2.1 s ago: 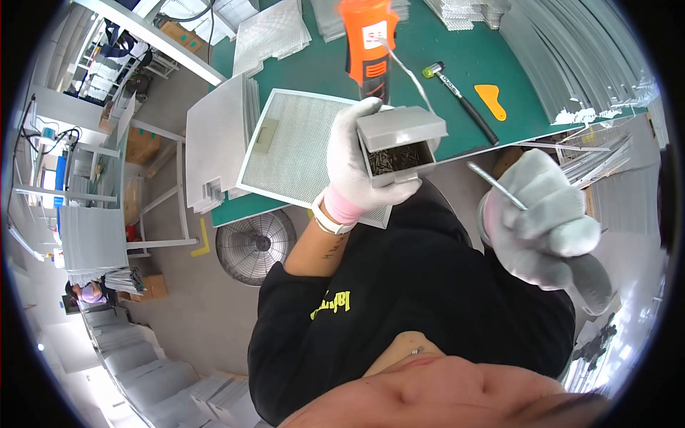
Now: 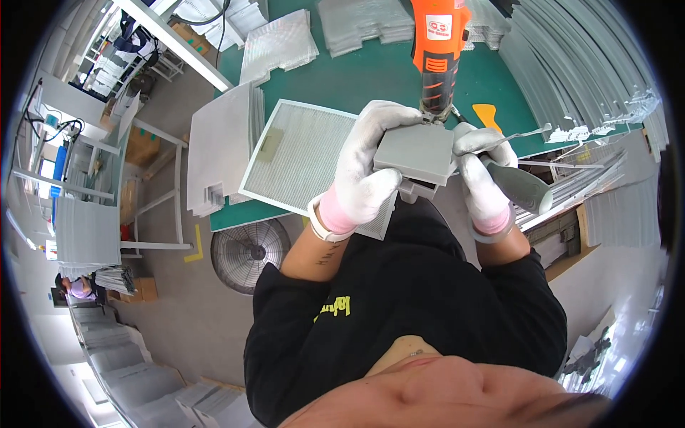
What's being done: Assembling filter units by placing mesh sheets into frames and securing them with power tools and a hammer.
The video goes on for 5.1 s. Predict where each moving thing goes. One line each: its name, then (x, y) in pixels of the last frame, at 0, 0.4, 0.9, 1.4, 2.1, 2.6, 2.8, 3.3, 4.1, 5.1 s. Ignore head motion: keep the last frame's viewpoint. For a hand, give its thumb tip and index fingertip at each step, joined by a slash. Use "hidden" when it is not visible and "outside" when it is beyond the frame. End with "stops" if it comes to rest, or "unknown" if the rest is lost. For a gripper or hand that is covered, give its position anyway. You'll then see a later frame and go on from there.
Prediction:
orange power screwdriver with grey screw feeder: (430, 107) (436, 107) (435, 110) (428, 109) (425, 109) (421, 111) (421, 116) (420, 124) stops
grey-handled screwdriver: (495, 171) (496, 183) (494, 166) (591, 210) (476, 191) (509, 190) (495, 180) (530, 193) (477, 172) (477, 171)
left hand: (394, 176)/(414, 121) (408, 193)/(422, 140) (426, 190)/(428, 140) (421, 175)/(420, 138) (427, 160)/(424, 138) (427, 160)/(419, 139) (422, 164)/(420, 143) (415, 176)/(415, 152) (442, 178)/(431, 152) (428, 174)/(423, 147)
right hand: (455, 162)/(451, 147) (463, 178)/(464, 164) (465, 165)/(466, 157) (610, 223)/(583, 189) (433, 185)/(457, 189) (474, 199)/(481, 188) (464, 194)/(481, 169) (509, 197)/(505, 184) (453, 177)/(438, 168) (445, 186)/(440, 189)

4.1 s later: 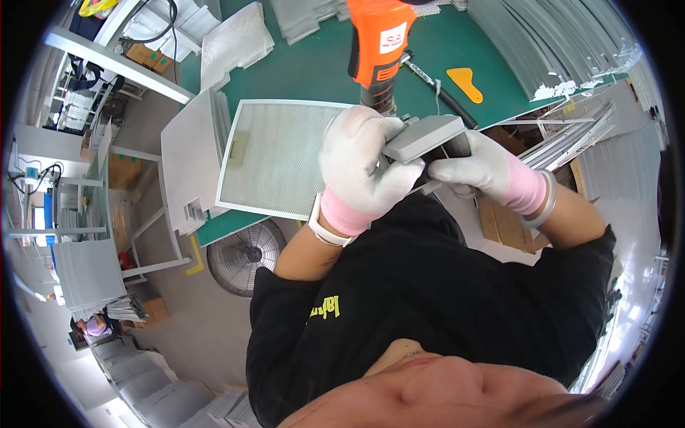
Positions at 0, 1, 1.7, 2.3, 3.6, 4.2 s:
orange power screwdriver with grey screw feeder: (390, 98) (387, 102) (388, 94) (397, 88) (388, 27) (410, 56)
grey-handled screwdriver: (458, 152) (457, 150) (453, 159) (485, 68) hidden (457, 51)
left hand: (419, 162)/(402, 134) (404, 157)/(393, 129) (383, 164)/(382, 123) (369, 175)/(384, 112) (367, 158)/(352, 88) (384, 147)/(339, 98)
right hand: (430, 161)/(414, 150) (423, 171)/(420, 172) (424, 188)/(398, 147) (475, 67)/(482, 60) (373, 139)/(371, 126) (382, 150)/(371, 124)

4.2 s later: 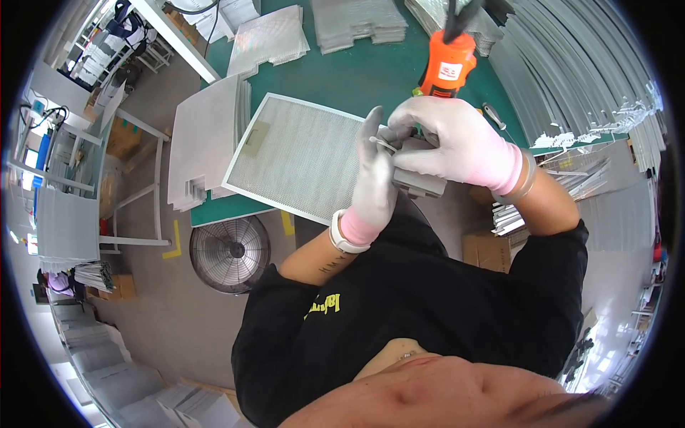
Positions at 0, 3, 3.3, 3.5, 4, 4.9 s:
orange power screwdriver with grey screw feeder: (441, 86) outside outside outside outside outside
framed mesh filter: (304, 158) (302, 96) (313, 95) (310, 95) (307, 91) (282, 96)
left hand: (403, 159)/(370, 109) (399, 68)/(383, 56) (420, 81)/(404, 77) (417, 84)/(403, 74) (418, 84)/(405, 64) (417, 95)/(406, 76)

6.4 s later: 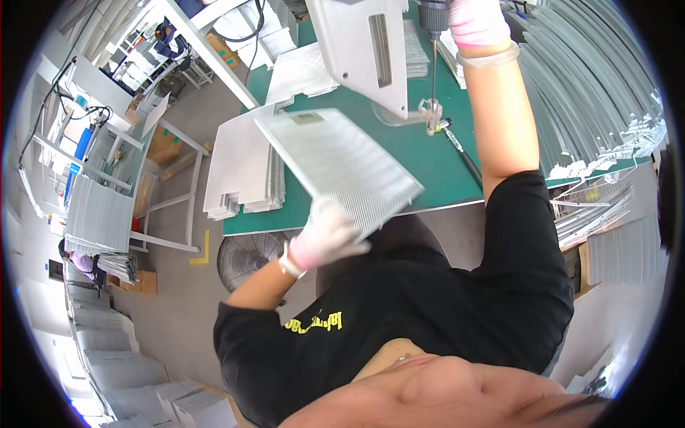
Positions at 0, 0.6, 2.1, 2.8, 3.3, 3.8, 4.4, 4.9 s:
orange power screwdriver with grey screw feeder: (385, 37) (374, 66) (358, 128) (379, 133) (416, 54) (486, 50) stops
framed mesh filter: (342, 166) (362, 214) (419, 250) (430, 250) (401, 224) (371, 191) stops
hammer with green-tipped head: (462, 152) (462, 152) (462, 152) (462, 152) (462, 152) (462, 152) (382, 134) (355, 143)
left hand: (362, 248)/(353, 235) (332, 168)/(320, 156) (395, 238)/(408, 218) (414, 236)/(414, 209) (392, 195)/(383, 180) (341, 150)/(329, 133) (338, 259)/(341, 250) (342, 260)/(340, 247)
right hand: outside outside (407, 28)/(380, 49) (452, 62)/(414, 50) outside (496, 28)/outside (394, 148)/(383, 125) (360, 148)/(349, 132)

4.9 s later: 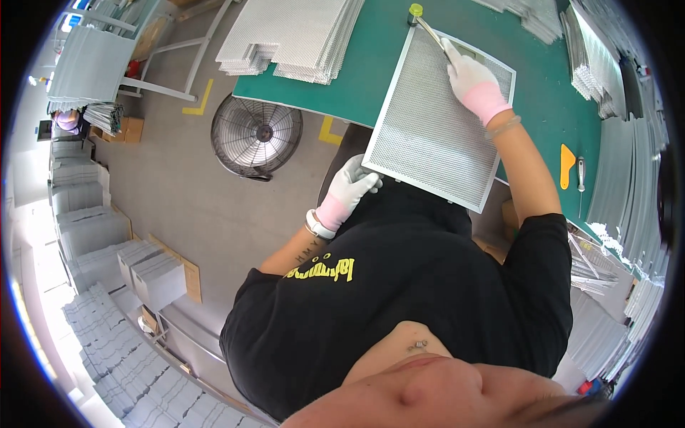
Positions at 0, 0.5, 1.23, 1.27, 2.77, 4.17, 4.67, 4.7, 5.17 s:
framed mesh filter: (444, 120) (461, 120) (507, 72) (510, 73) (492, 65) (528, 174) hidden hidden hidden
hammer with green-tipped head: (447, 53) (546, 130) (595, 205) (595, 206) (653, 246) hidden (553, 156) stops
notched mesh sheet: (287, 24) (287, 24) (287, 24) (287, 24) (287, 24) (287, 24) (287, 24) (304, 3) outside
left hand: (375, 175)/(376, 156) (381, 138)/(388, 128) (576, 108)/(569, 90) (579, 106)/(573, 89) (577, 137)/(585, 111) outside (316, 45)/(275, 28) (315, 47)/(274, 31) (218, 8)/(216, 2)
right hand: (452, 62)/(447, 39) (543, 155)/(552, 129) (584, 206)/(598, 200) (582, 204)/(597, 199) (625, 262)/(649, 234) (589, 270)/(595, 258) unknown

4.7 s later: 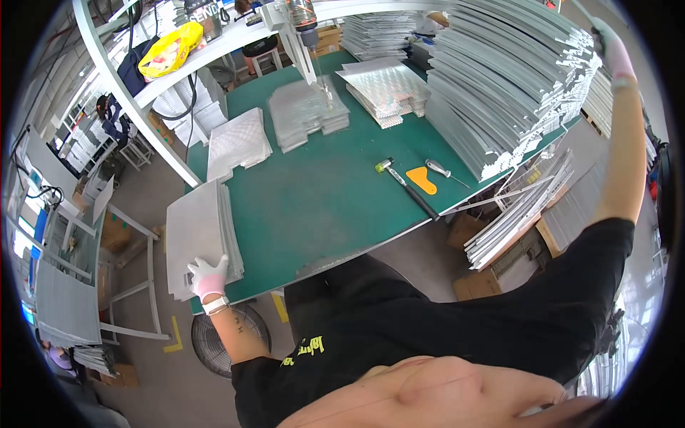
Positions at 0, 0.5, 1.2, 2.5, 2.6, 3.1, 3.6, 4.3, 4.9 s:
notched mesh sheet: (196, 235) (161, 219) (308, 229) stops
notched mesh sheet: (307, 107) (307, 107) (307, 107) (277, 180) (285, 195) (305, 220) (306, 228) (305, 228) (306, 221)
left hand: (222, 259)/(192, 261) (153, 258)/(148, 253) (314, 285)/(305, 270) (243, 235)/(260, 218) (257, 244)/(254, 229) (305, 274)/(279, 255) (304, 275)/(279, 258) (304, 276)/(281, 260) (314, 296)/(291, 260)

